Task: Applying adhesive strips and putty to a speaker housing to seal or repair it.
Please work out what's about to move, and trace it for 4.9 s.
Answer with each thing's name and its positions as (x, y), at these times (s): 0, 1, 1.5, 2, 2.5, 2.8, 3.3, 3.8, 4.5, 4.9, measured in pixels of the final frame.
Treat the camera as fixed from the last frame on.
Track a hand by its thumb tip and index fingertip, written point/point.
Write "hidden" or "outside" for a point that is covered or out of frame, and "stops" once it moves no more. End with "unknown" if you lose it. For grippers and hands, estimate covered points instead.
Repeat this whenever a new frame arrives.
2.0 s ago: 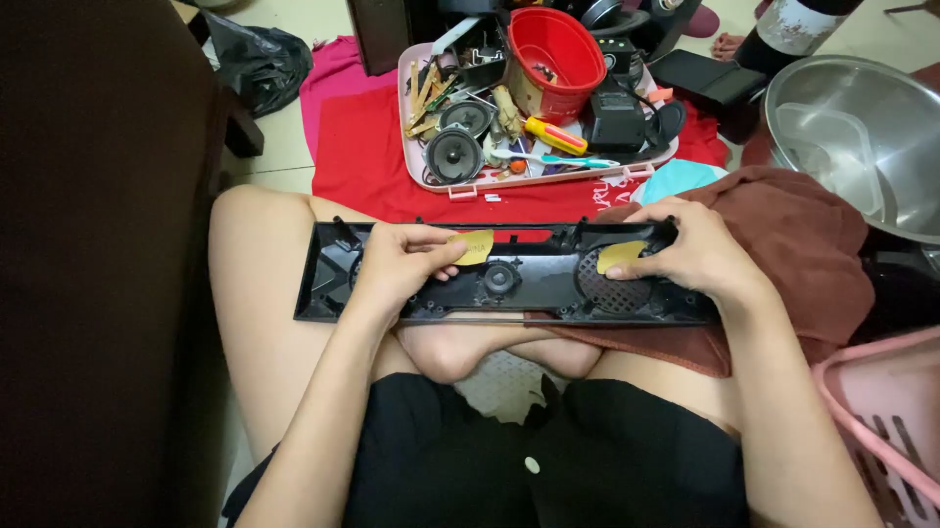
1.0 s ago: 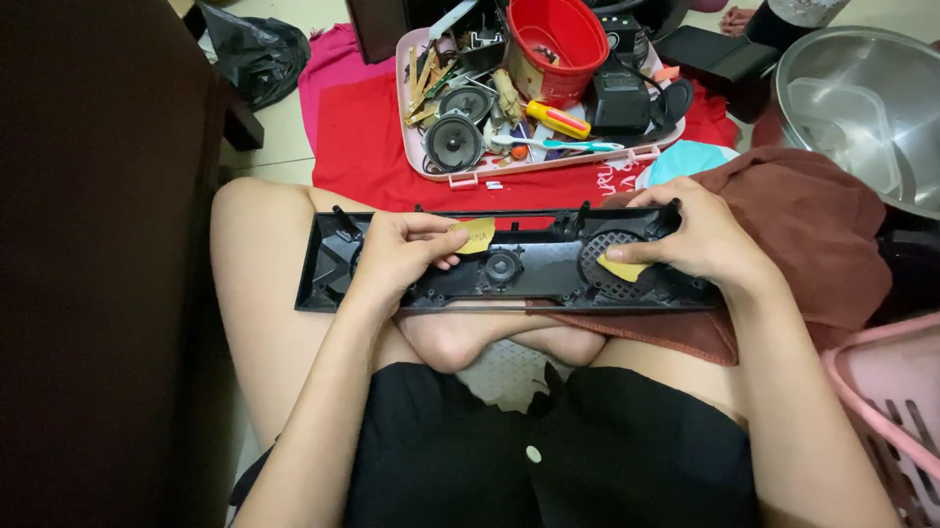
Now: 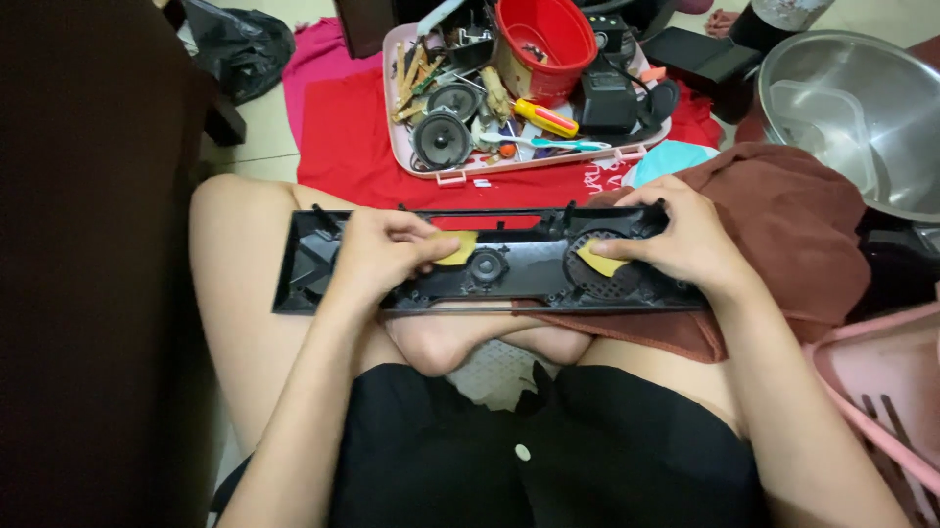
small yellow sandpaper piece: (457, 246) (333, 253) (360, 266) (368, 273) (371, 271) (371, 283) (377, 257) (373, 253) (375, 254) (379, 266)
left hand: (450, 247)/(441, 236) (321, 256)/(306, 234) (356, 258)/(348, 239) (369, 271)/(294, 221) (366, 277)/(350, 218) (364, 294)/(343, 213) (378, 273)/(354, 215) (374, 266)/(349, 218) (375, 267)/(347, 222) (369, 277)/(343, 228)
right hand: (599, 254)/(618, 211) (600, 254)/(619, 214) (604, 251)/(623, 213) (604, 251)/(621, 211) (603, 260)/(614, 218) (600, 274)/(611, 219) (604, 257)/(617, 216) (603, 254)/(613, 214) (605, 259)/(611, 219) (595, 262)/(611, 224)

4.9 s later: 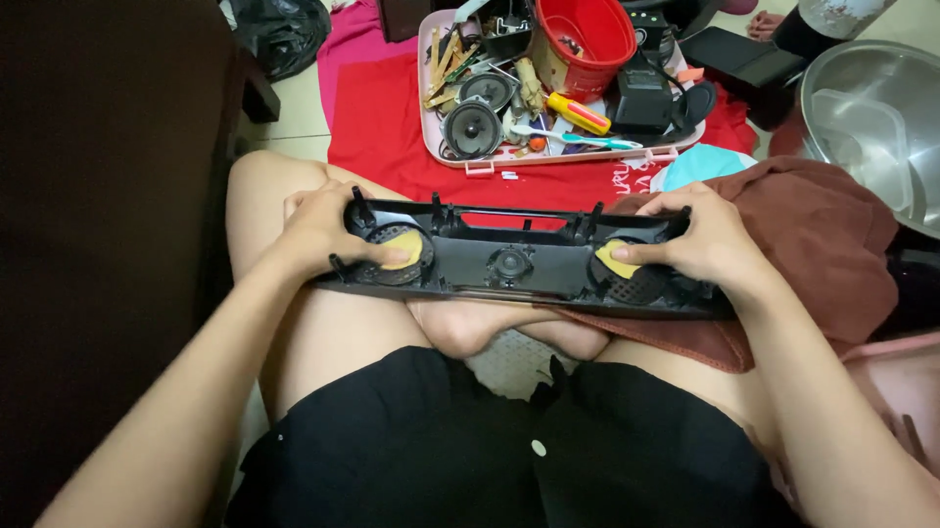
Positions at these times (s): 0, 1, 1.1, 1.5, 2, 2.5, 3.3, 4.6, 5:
small yellow sandpaper piece: (402, 249) (390, 262) (392, 267) (389, 235) (386, 230) (384, 230) (401, 262) (396, 233) (406, 263)
small yellow sandpaper piece: (618, 258) (618, 269) (618, 261) (610, 264) (614, 260) (617, 256) (621, 282) (615, 286) (619, 296)
left hand: (392, 260)/(369, 209) (383, 276)/(370, 213) (383, 279)/(370, 209) (389, 248)/(371, 200) (396, 246)/(371, 205) (393, 250)/(372, 203) (387, 281)/(370, 194) (402, 250)/(366, 200) (402, 278)/(364, 189)
right hand: (621, 259)/(641, 222) (622, 270)/(639, 223) (622, 263)/(640, 222) (616, 267)/(638, 220) (622, 258)/(640, 219) (620, 258)/(639, 218) (632, 282)/(644, 229) (609, 277)/(651, 205) (612, 291)/(646, 205)

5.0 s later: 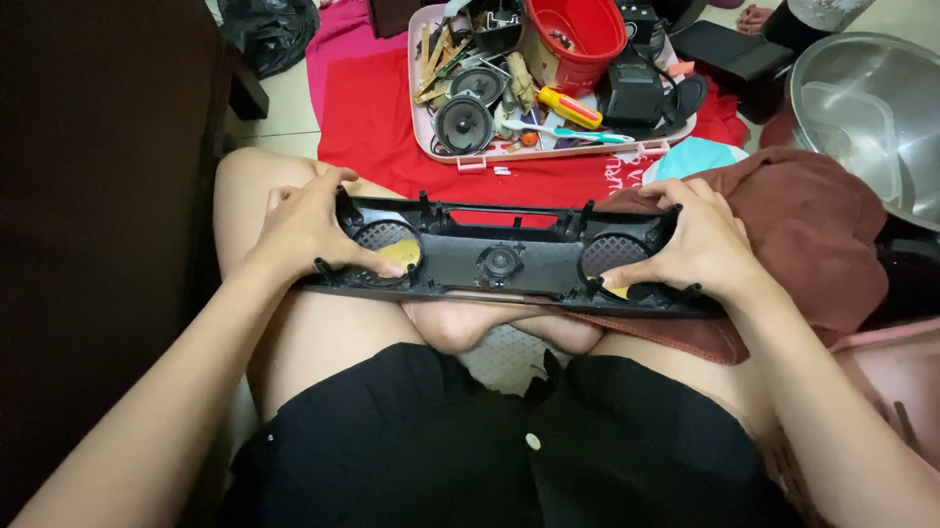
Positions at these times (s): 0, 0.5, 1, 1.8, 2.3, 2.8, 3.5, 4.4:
small yellow sandpaper piece: (399, 257) (390, 227) (391, 253) (391, 244) (405, 250) (400, 248) (404, 252) (542, 235)
small yellow sandpaper piece: (614, 287) (603, 263) (630, 282) (627, 272) (619, 262) (615, 259) hidden (556, 243)
left hand: (395, 272)/(355, 182) (395, 239)/(352, 200) (374, 266)/(358, 204) (383, 262)/(363, 210) (398, 259)/(358, 184) (411, 265)/(397, 188) (394, 266)/(378, 242) (537, 230)/(519, 197)
right hand: (607, 282)/(640, 196) (603, 255)/(641, 201) (632, 280)/(629, 199) (617, 266)/(629, 207) (616, 257)/(648, 198) (623, 244)/(629, 219) (627, 257)/(622, 248) (569, 245)/(557, 231)

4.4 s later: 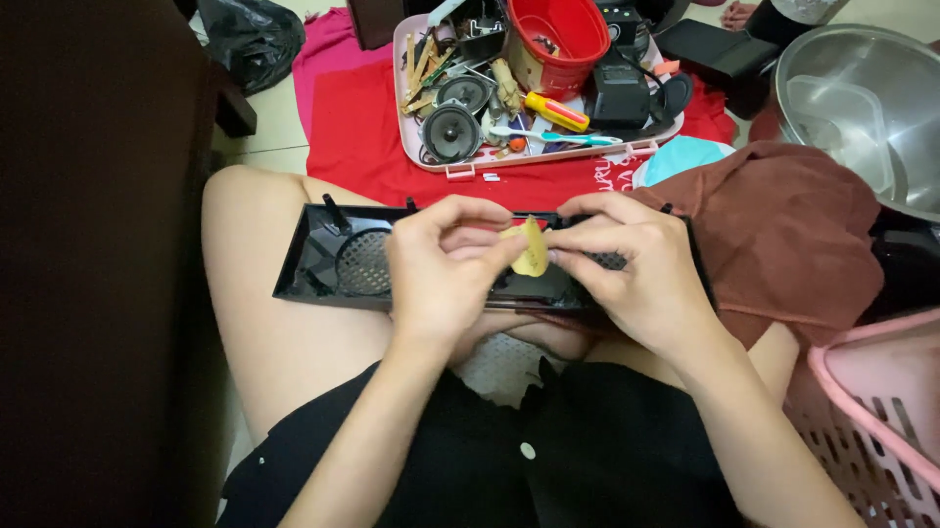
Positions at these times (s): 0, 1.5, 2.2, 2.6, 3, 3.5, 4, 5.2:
long black speaker housing: (495, 264) (524, 192) (516, 167) (502, 171) stops
small yellow sandpaper piece: (526, 246) hidden hidden hidden (500, 182) (389, 177) (380, 196) (399, 199)
small yellow sandpaper piece: (539, 254) (765, 238) (762, 249) (756, 228) (525, 200) (578, 182) (622, 168) (611, 173)
left hand: (521, 242)/(501, 210) (513, 181)/(510, 170) (526, 135)/(518, 140) (520, 106)/(518, 97) (506, 197)/(506, 190) (386, 166)/(379, 165) (372, 188)/(358, 191) (404, 196)/(388, 191)
right hand: (552, 255)/(539, 243) (789, 227)/(795, 218) (776, 229)/(779, 221) (769, 206)/(792, 197) (514, 186)/(522, 169) (610, 184)/(614, 164) (619, 167)/(629, 157) (616, 171)/(626, 161)

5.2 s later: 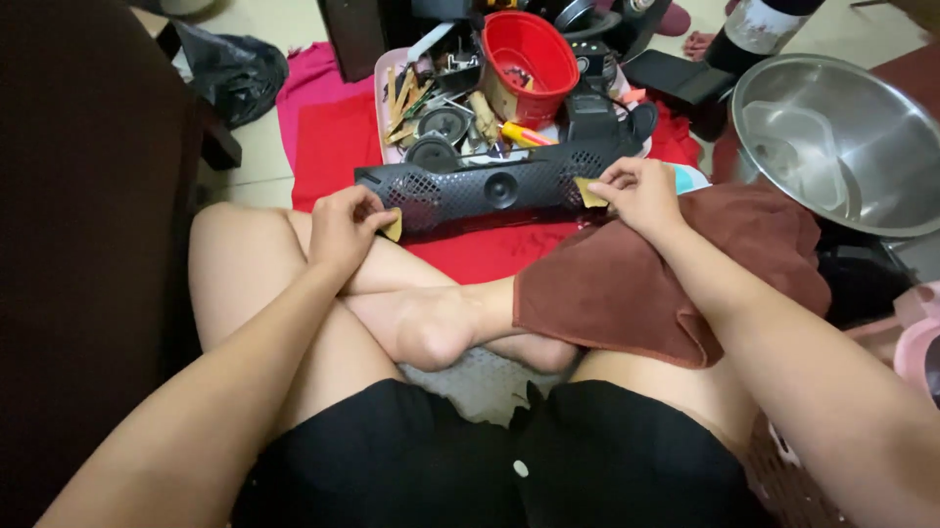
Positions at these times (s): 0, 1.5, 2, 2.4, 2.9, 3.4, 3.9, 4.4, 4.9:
small yellow sandpaper piece: (391, 224) (419, 184) (495, 209) (409, 170) (460, 201) (389, 210) (401, 198) (394, 185) (394, 187)
small yellow sandpaper piece: (590, 192) (546, 159) (503, 191) (510, 174) (524, 171) (513, 177) (522, 174) (529, 164) (526, 164)
left hand: (396, 221)/(380, 217) (417, 174)/(398, 177) (501, 197)/(483, 201) (399, 159)/(388, 174) (457, 196)/(446, 195) (391, 204)/(373, 204) (401, 194)/(384, 194) (399, 182)/(374, 158) (394, 174)/(384, 183)
right hand: (595, 190)/(604, 180) (560, 159)/(565, 157) (511, 189)/(516, 185) (520, 176)/(525, 166) (531, 166)/(541, 165) (522, 180)/(531, 174) (528, 177)/(537, 171) (538, 166)/(547, 162) (538, 162)/(532, 167)

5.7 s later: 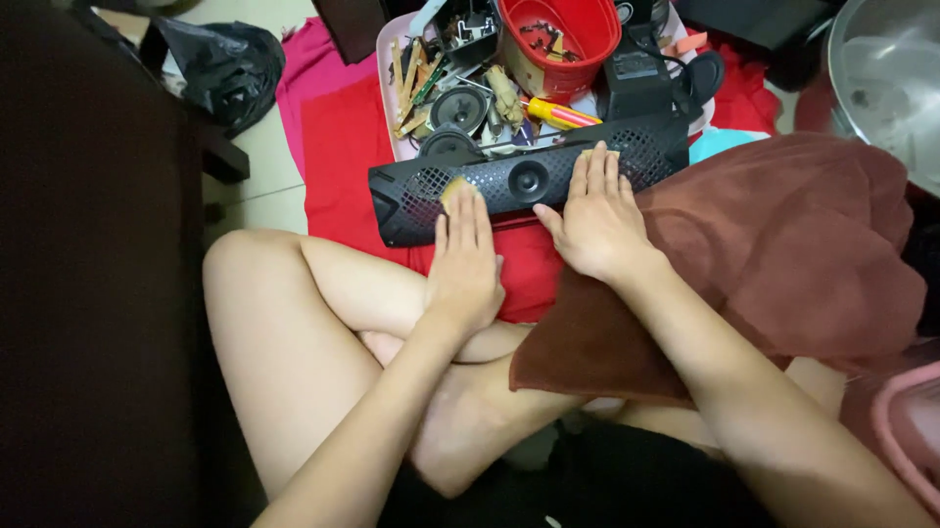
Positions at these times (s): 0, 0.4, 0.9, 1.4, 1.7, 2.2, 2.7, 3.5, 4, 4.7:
small yellow sandpaper piece: (452, 192) (460, 189) (522, 183) (494, 175) (478, 178) (451, 183) (438, 187) (417, 193) hidden hidden
small yellow sandpaper piece: hidden hidden (604, 147) (571, 155) (551, 160) (519, 168) (517, 177) (523, 173) (528, 171) hidden
left hand: (499, 260)/(478, 197) (481, 285)/(477, 190) (516, 281)/(536, 197) (505, 228)/(510, 178) (463, 225)/(430, 180) (509, 228)/(469, 183) (489, 223)/(437, 183) (495, 224)/(435, 192) (532, 264)/(513, 199) (490, 207)/(413, 198)
right hand: (541, 206)/(588, 160) (547, 199)/(591, 157) (550, 196)/(598, 145) (522, 211)/(540, 153) (554, 174)/(596, 131) (503, 205)/(525, 146) (512, 212)/(519, 156) (547, 190)/(588, 144) (521, 227)/(528, 166) (619, 151)/(682, 143)

